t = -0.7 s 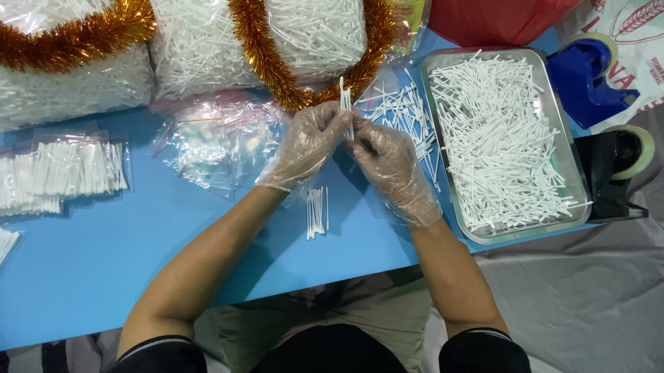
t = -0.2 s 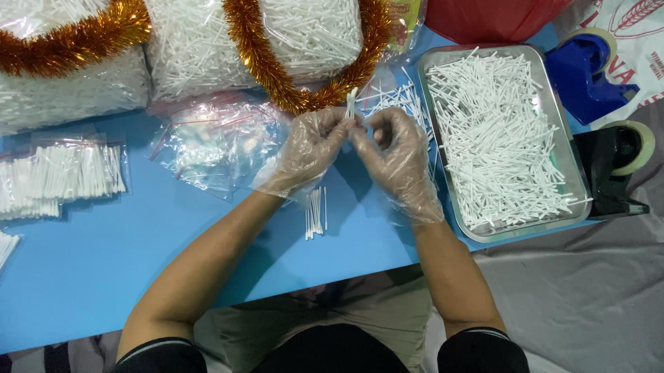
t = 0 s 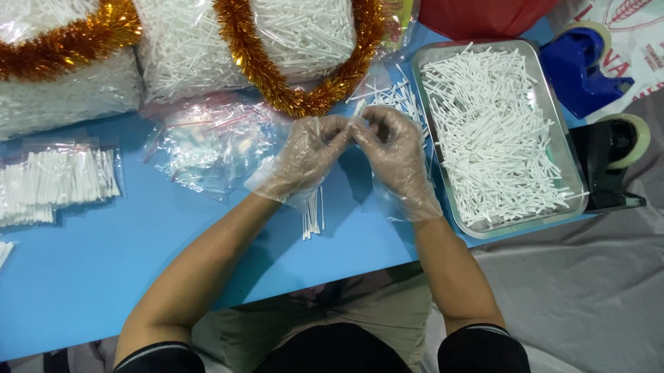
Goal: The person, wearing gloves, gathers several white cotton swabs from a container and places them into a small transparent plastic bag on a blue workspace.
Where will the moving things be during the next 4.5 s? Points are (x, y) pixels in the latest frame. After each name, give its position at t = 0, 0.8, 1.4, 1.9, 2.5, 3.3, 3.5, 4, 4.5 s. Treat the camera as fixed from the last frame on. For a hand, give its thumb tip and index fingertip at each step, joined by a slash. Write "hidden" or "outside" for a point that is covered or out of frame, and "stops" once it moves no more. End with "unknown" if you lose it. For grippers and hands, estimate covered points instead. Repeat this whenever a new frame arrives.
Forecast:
small bunch of white cotton swabs: (355, 117) (362, 126) (361, 133) (338, 201) (312, 200) stops
left hand: (359, 126)/(366, 133) (362, 137)/(363, 148) (361, 144)/(358, 144) (304, 176)/(299, 181) (288, 202)/(283, 207) (305, 193)/(289, 204) (303, 192)/(291, 200) (297, 186)/(288, 200) (296, 180)/(294, 188)
right hand: (350, 126)/(361, 123) (356, 128)/(367, 143) (358, 129)/(372, 146) (333, 190)/(346, 208) (333, 199)/(338, 197) (373, 143)/(392, 143) (377, 125)/(397, 133) (397, 135)/(402, 120) (395, 125)/(406, 129)

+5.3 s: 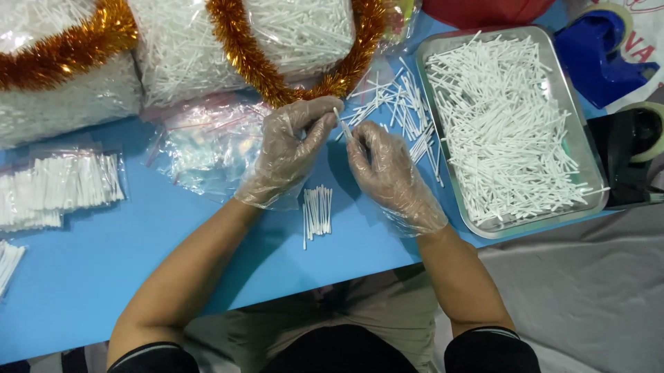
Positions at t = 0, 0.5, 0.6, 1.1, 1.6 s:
left hand: (331, 116)/(339, 97) (329, 115)/(338, 122) (327, 116)/(335, 123) (337, 125)/(343, 138) (337, 127)/(341, 134)

